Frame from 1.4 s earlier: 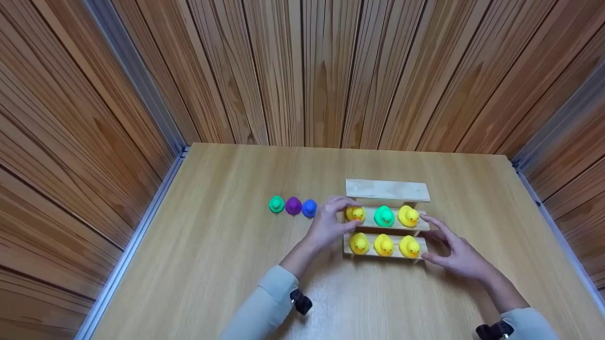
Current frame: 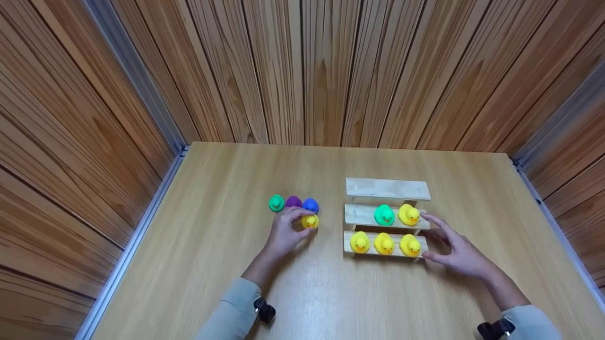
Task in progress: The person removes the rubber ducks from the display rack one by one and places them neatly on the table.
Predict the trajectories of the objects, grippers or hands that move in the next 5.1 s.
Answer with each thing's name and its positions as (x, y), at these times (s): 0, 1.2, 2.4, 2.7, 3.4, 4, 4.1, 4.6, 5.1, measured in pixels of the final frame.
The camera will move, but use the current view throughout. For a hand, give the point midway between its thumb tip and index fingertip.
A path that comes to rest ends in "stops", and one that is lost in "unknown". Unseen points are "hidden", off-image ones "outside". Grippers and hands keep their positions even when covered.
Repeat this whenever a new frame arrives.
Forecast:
left hand: (318, 221) (318, 227) (329, 216) (342, 216) (380, 217) (395, 217) stops

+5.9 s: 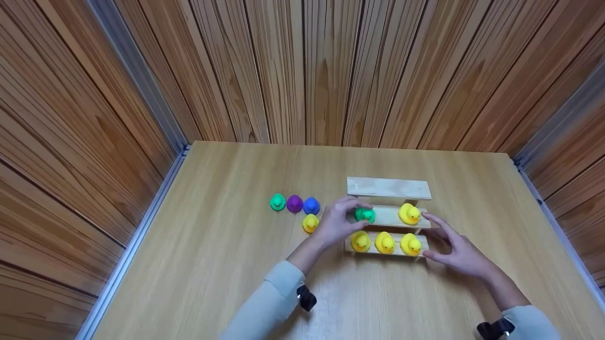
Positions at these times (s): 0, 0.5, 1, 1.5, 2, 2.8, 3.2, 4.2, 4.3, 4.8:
green rubber duck: (365, 215) (343, 211) (320, 209) (295, 213) (293, 225) (293, 224) (293, 224) hidden hidden (293, 224)
left hand: (375, 216) (352, 211) (327, 209) (303, 214) (300, 224) (299, 224) (300, 223) (328, 208) (335, 207) (366, 207)

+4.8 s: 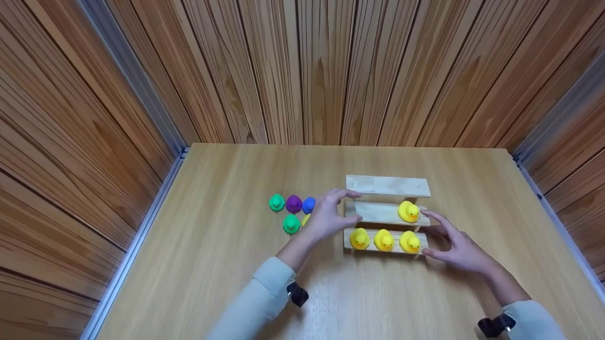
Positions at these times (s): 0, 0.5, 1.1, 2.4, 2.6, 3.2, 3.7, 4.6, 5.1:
yellow rubber duck: (408, 212) (408, 212) (408, 212) (408, 211) (408, 211) (403, 210) (394, 214) (352, 213) (330, 214)
left hand: (364, 206) (385, 206) (416, 211) (422, 211) (422, 211) (417, 210) (406, 213) (362, 212) (339, 214)

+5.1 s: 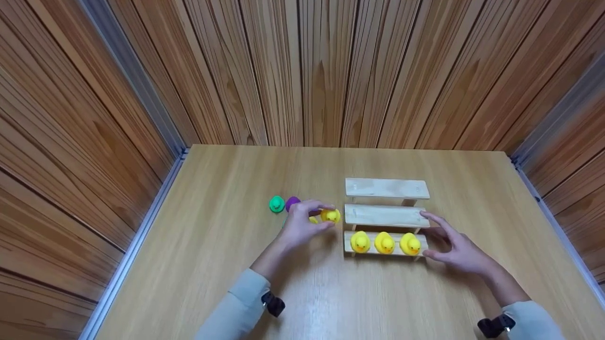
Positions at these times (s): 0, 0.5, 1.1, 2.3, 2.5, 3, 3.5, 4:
yellow rubber duck: (330, 215) (308, 214) (285, 216) (275, 223) stops
left hand: (340, 216) (316, 214) (292, 216) (280, 224) (280, 224) (280, 222) (277, 215) (289, 213)

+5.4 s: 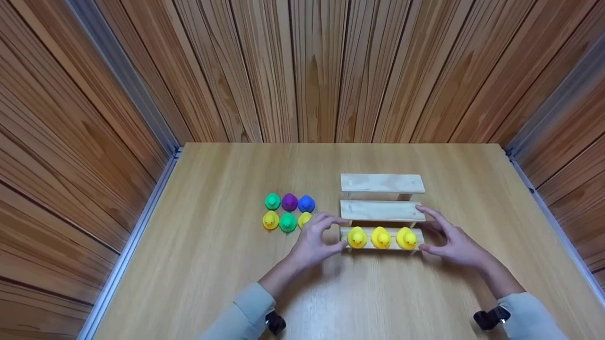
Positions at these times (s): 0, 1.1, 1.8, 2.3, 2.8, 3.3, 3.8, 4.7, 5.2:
yellow rubber duck: (356, 237) (356, 238) (355, 238) (344, 237) (328, 235) (314, 235) (305, 242) stops
left hand: (352, 233) (366, 240) (365, 239) (353, 239) (338, 237) (324, 237) (314, 243) stops

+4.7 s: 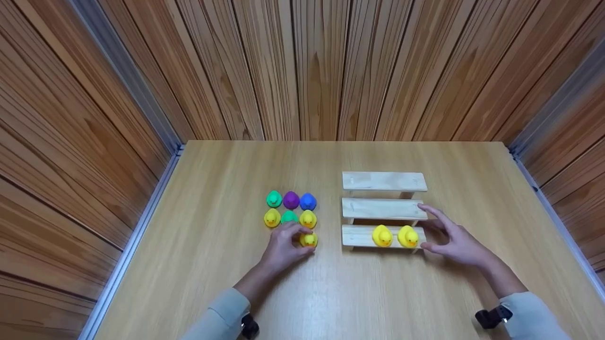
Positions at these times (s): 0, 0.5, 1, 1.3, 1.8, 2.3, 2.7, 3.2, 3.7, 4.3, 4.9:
left hand: (318, 241) (318, 241) (315, 236) (317, 232) (334, 229) (356, 230) (370, 233) (388, 237) (392, 239) stops

